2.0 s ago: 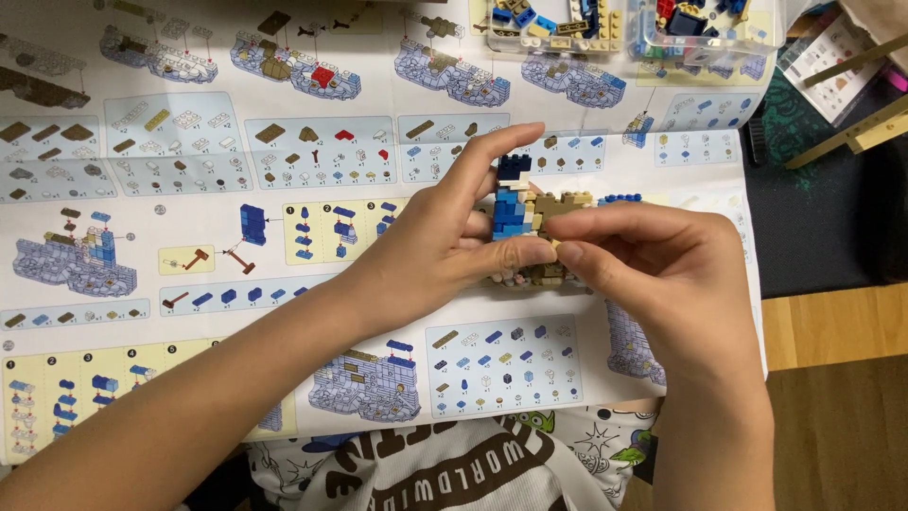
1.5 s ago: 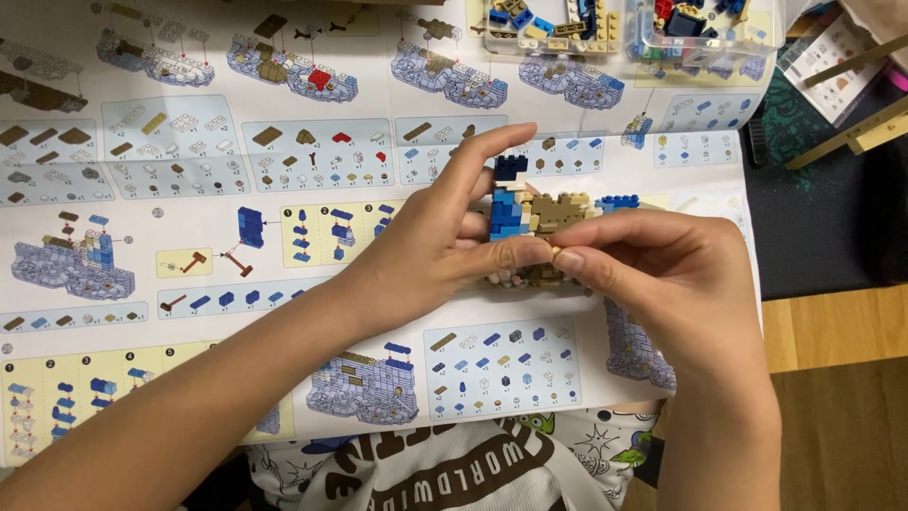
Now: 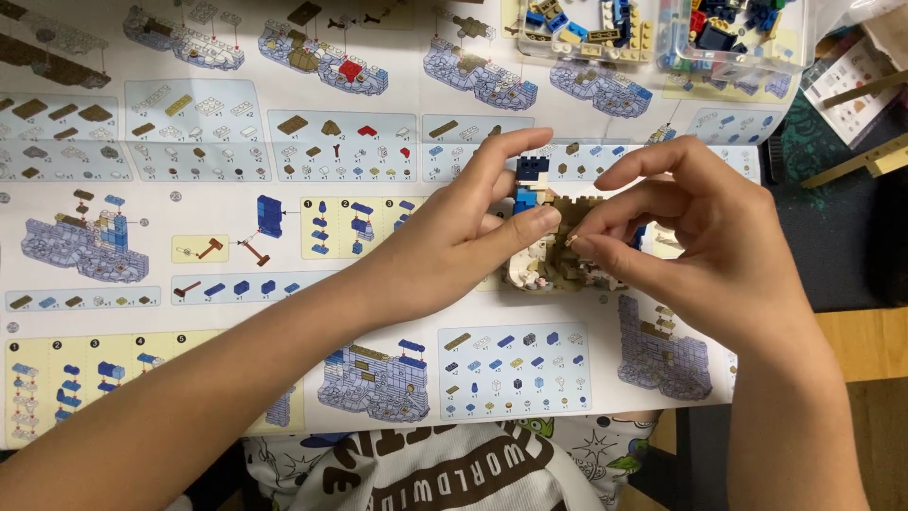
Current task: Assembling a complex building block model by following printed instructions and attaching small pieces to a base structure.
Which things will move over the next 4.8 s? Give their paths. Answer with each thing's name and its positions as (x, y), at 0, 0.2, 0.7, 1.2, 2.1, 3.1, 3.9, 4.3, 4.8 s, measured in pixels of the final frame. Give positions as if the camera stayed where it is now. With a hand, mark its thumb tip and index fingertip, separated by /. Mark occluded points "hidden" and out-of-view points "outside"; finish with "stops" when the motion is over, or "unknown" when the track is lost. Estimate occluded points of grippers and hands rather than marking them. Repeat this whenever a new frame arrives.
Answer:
blue, tan and white block model: (565, 234) (562, 235) (551, 234) (536, 239) (538, 238) (562, 251) (561, 238) (565, 231) (567, 230)
left hand: (551, 215)/(555, 138) (551, 237)/(554, 138) (514, 230)/(553, 135) (506, 232)/(546, 137) (510, 231)/(551, 139) (520, 238)/(556, 143) (523, 228)/(556, 141) stops
right hand: (581, 249)/(606, 190) (575, 250)/(606, 205) (570, 257)/(582, 212) (576, 252)/(574, 231) (562, 257)/(590, 237) (573, 248)/(601, 253) (575, 261)/(543, 247) (585, 284)/(555, 242) (556, 279)/(554, 246)

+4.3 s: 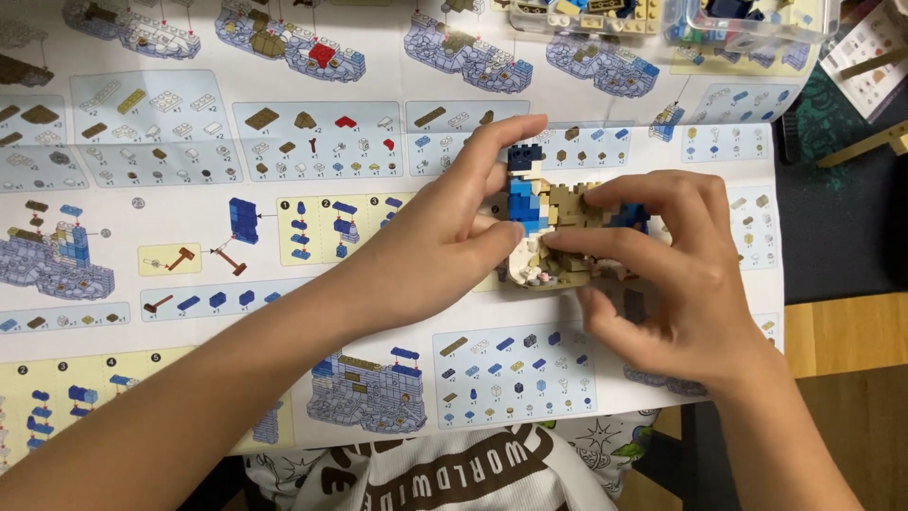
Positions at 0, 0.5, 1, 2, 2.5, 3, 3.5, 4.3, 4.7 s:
blue, tan and white block model: (565, 227) (567, 225) (527, 223) (524, 227) (522, 226) (524, 224) (551, 230) (527, 224) (528, 227)
left hand: (518, 220)/(549, 121) (522, 220)/(553, 116) (506, 228)/(547, 123) (502, 226)/(543, 121) (501, 226)/(542, 116) (501, 226)/(539, 118) (510, 219)/(542, 117) stops
right hand: (587, 283)/(553, 238) (556, 278)/(553, 242) (553, 236)/(579, 258) (543, 250)/(584, 271) (552, 242)/(579, 253) (580, 221)/(600, 268) (587, 241)/(569, 231) (557, 232)/(602, 261) (549, 234)/(597, 260)

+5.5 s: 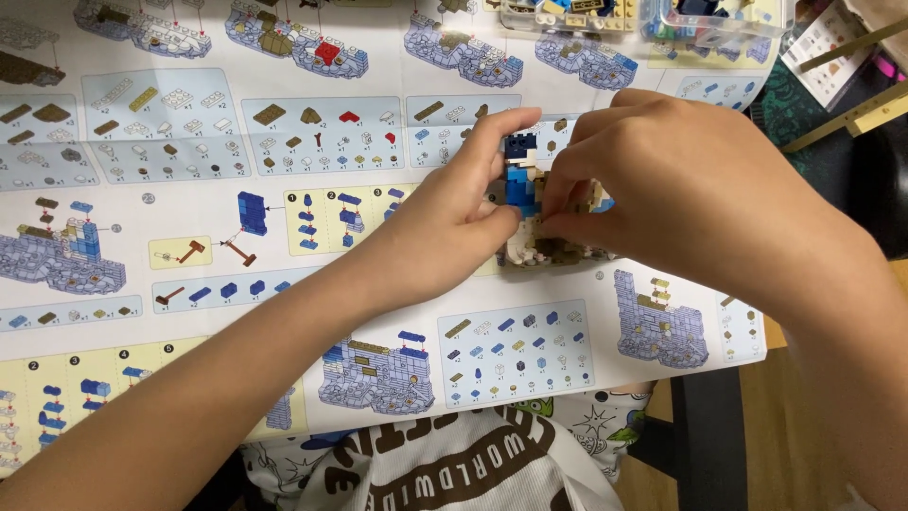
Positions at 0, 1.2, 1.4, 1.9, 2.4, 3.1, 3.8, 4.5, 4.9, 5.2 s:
blue, tan and white block model: (539, 210) (573, 211) (588, 197) (586, 191) (604, 201) (600, 204) (585, 205) (565, 214) (559, 220) (557, 221)
left hand: (509, 207)/(542, 116) (528, 203)/(537, 110) (530, 189)/(550, 81) (545, 185)/(552, 96) (577, 230)/(590, 121) (574, 221)/(584, 123) (566, 206)/(559, 125) (527, 199)/(563, 128) (531, 207)/(556, 141) (530, 213)/(551, 146)
right hand: (558, 232)/(568, 225) (602, 182)/(626, 173) (616, 203)/(636, 103) (598, 199)/(610, 190) (579, 218)/(598, 231) (574, 221)/(599, 220) (584, 234)/(588, 221) (559, 210)/(562, 194) (547, 211)/(543, 191) (548, 216)/(542, 193)

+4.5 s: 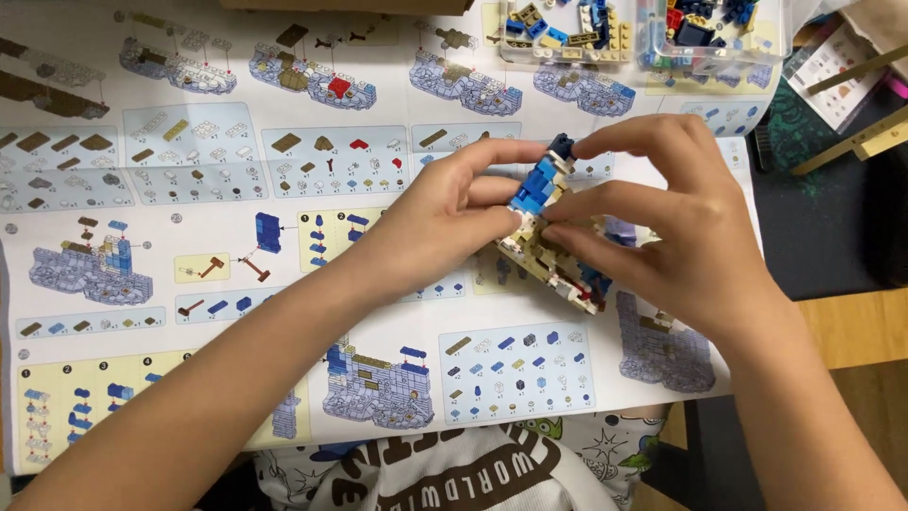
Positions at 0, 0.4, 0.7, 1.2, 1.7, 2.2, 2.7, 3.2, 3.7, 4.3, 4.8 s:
blue, tan and white block model: (556, 234) (551, 240) (549, 240) (551, 240) (554, 243) (560, 235) (560, 219) (564, 218) (561, 216) stops
left hand: (519, 219)/(556, 152) (523, 227)/(550, 164) (523, 232)/(547, 168) (519, 235)/(545, 169) (527, 232)/(544, 165) (535, 232)/(541, 172) (529, 221)/(551, 179) (534, 221)/(554, 177) (527, 224)/(551, 182) (524, 219)/(528, 159) (516, 218)/(525, 179)
right hand: (550, 230)/(552, 215) (539, 231)/(534, 212) (540, 236)/(534, 214) (538, 230)/(531, 215) (566, 207)/(553, 194) (577, 188)/(577, 118) (580, 176)/(585, 114) (583, 180)/(588, 121) (583, 181)/(587, 124) (584, 173)/(571, 119) outside

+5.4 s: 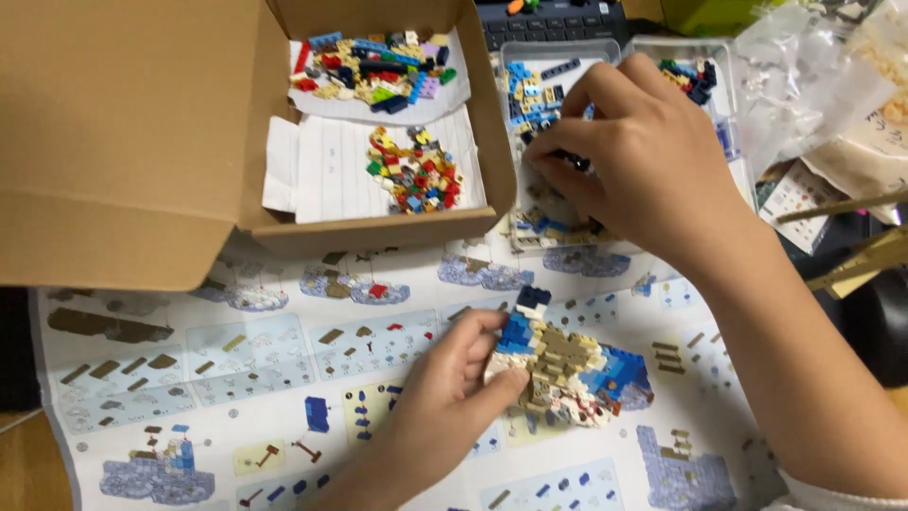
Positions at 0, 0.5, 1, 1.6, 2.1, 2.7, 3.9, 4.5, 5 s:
blue, tan and white block model: (565, 363) (563, 369) (590, 394) (528, 359) (572, 377) (568, 379) (561, 373) (568, 370) (560, 371)
left hand: (526, 373)/(530, 342) (530, 386)/(526, 327) (560, 416)/(560, 360) (514, 393)/(473, 292) (542, 395)/(540, 342) (539, 394)/(550, 353) (537, 392)/(540, 355) (533, 387)/(541, 332) (531, 376)/(537, 343)
right hand: (540, 160)/(537, 148) (674, 305)/(675, 307) (632, 364)/(624, 346) (646, 329)/(644, 307) (573, 371)/(569, 364) (555, 385)/(539, 369) (546, 379)/(538, 312) (577, 356)/(545, 289) (571, 359)/(539, 316)

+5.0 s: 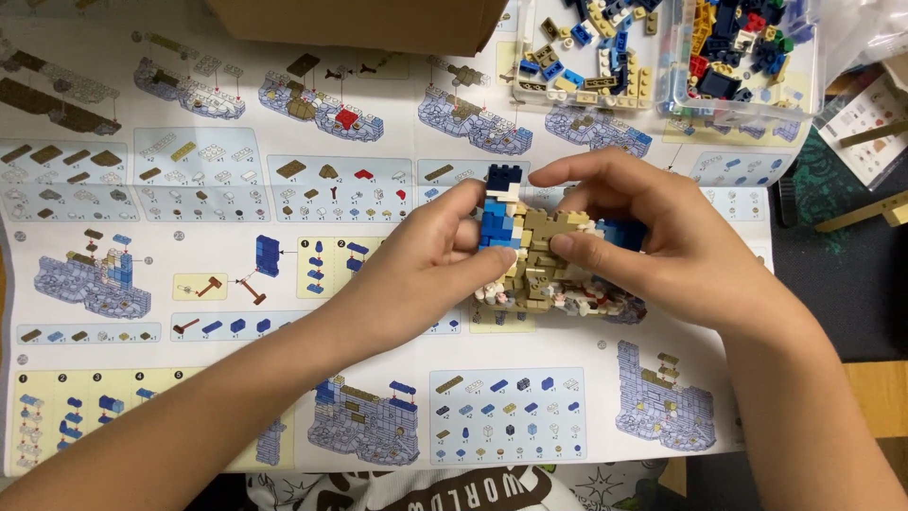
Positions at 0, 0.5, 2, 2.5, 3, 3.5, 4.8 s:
blue, tan and white block model: (546, 253) (546, 252) (551, 232) (542, 229) (504, 152) (504, 173) (476, 256)
left hand: (511, 251)/(525, 222) (514, 252)/(477, 173) (504, 243)/(478, 244) (499, 244)/(474, 241) (475, 176)/(451, 156) (468, 162)/(486, 117) (468, 262)/(473, 231)
right hand: (560, 239)/(534, 187) (557, 243)/(538, 171) (564, 254)/(572, 227) (564, 254)/(572, 230) (624, 302)/(692, 210) (404, 359)/(426, 260) (679, 282)/(679, 257)

